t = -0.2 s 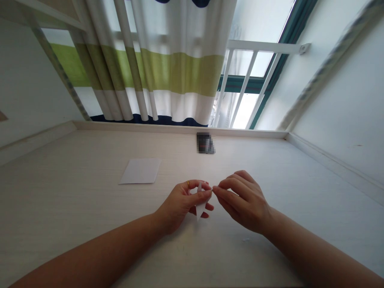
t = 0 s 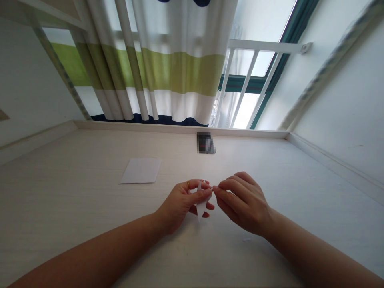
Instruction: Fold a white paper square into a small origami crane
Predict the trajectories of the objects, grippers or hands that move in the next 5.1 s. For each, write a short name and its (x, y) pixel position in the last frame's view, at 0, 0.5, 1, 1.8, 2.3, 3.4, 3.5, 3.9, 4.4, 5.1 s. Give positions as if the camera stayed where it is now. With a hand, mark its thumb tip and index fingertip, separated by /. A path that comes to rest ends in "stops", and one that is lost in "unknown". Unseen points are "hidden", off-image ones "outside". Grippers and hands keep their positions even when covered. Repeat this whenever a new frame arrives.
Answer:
white origami crane: (202, 200) (201, 195) (200, 198) (200, 198) (201, 195) (201, 193) (202, 193) (202, 193) (208, 189) (207, 194)
left hand: (213, 190)/(214, 189) (210, 190)/(211, 191) (211, 193)/(212, 192) (208, 189)/(212, 190) (210, 192)/(209, 192) (211, 194)/(207, 192) (212, 194)/(207, 192) (213, 196)/(208, 190) (214, 194)/(205, 198) (212, 200)/(206, 176)
right hand: (218, 193)/(217, 196) (218, 196)/(217, 201) (218, 198)/(218, 202) (212, 190)/(209, 190) (216, 190)/(211, 193) (214, 188)/(214, 195) (214, 188)/(216, 197) (211, 192)/(211, 191) (217, 185)/(223, 194) (219, 180)/(215, 182)

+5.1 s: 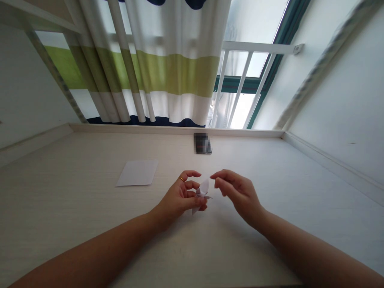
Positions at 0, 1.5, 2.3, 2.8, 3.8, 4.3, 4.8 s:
white origami crane: (202, 194) (201, 202) (202, 188) (279, 145) hidden hidden (274, 138)
left hand: (207, 200)/(201, 177) (207, 208)/(206, 196) (204, 193)/(199, 175) (203, 191)/(202, 182) unknown
right hand: (214, 180)/(210, 183) (214, 174)/(217, 185) (210, 188)/(213, 194) (281, 145)/(279, 148) unknown

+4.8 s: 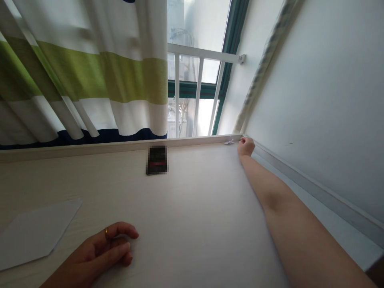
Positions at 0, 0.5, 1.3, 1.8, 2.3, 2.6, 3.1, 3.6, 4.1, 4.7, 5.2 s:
white paper square: (37, 232) (37, 232) (45, 217) (67, 217) (88, 198) (120, 218) (132, 221) (137, 238) (139, 229) (143, 253) (137, 259)
left hand: (128, 240)/(135, 236) (122, 251)/(129, 237) (61, 229)/(60, 223) (32, 239)/(46, 237) (23, 238)/(28, 234) (63, 241)/(62, 243) (93, 244)/(106, 226) (98, 240)/(115, 220) (101, 243)/(119, 232) (110, 280)/(121, 252) (96, 265)/(104, 260)
right hand: (234, 135)/(235, 131) (176, 198)/(175, 193) (143, 228)/(135, 231) (142, 230)/(134, 234) (131, 227)/(137, 205) (113, 245)/(117, 223) (122, 235)/(123, 230) (125, 245)/(118, 227) (131, 246)/(117, 239) (111, 260)/(118, 249) (99, 270)/(116, 265)

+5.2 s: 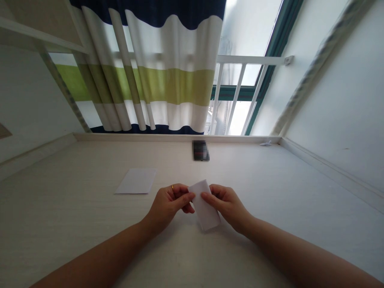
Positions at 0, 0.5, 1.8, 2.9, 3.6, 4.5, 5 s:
white paper square: (205, 206) (206, 206) (206, 215) (206, 216) (206, 215) (203, 199) (204, 203)

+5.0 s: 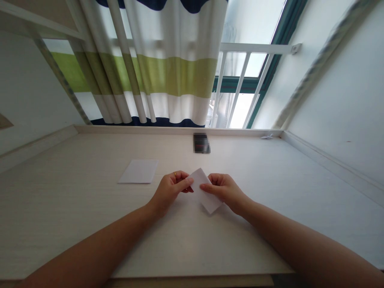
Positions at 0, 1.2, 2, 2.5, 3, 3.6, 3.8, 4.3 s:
white paper square: (205, 191) (203, 208) (191, 179) (201, 201) (205, 207) (202, 184) (197, 179) (191, 173)
left hand: (195, 178)/(193, 180) (199, 185)/(195, 186) (182, 167)/(179, 168) (198, 186)/(197, 188) (197, 193)/(197, 195) (195, 175)/(199, 188) (196, 176)/(199, 189) (182, 171)/(186, 175)
right hand: (200, 185)/(206, 188) (199, 190)/(202, 199) (214, 166)/(211, 177) (204, 188)/(204, 193) (205, 193)/(207, 198) (207, 184)/(207, 188) (203, 194)/(204, 198) (212, 182)/(208, 175)

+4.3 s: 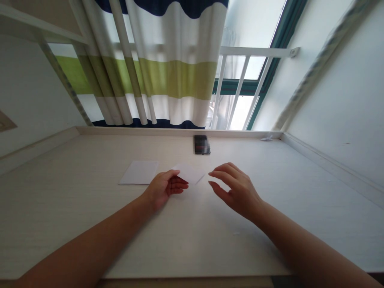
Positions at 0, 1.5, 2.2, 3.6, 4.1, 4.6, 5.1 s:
white paper square: (191, 174) (203, 187) (200, 191) (208, 198) stops
left hand: (181, 172)/(185, 177) (195, 183)/(196, 179) (192, 174)/(198, 183) (200, 191)/(200, 196) (199, 190)/(199, 199) (201, 195)/(198, 198) (200, 197)/(199, 199)
right hand: (212, 184)/(207, 176) (205, 185)/(199, 184) (211, 188)/(196, 178) (202, 184)/(208, 193) (204, 184)/(210, 191) (203, 184)/(210, 191) (205, 183)/(205, 189)

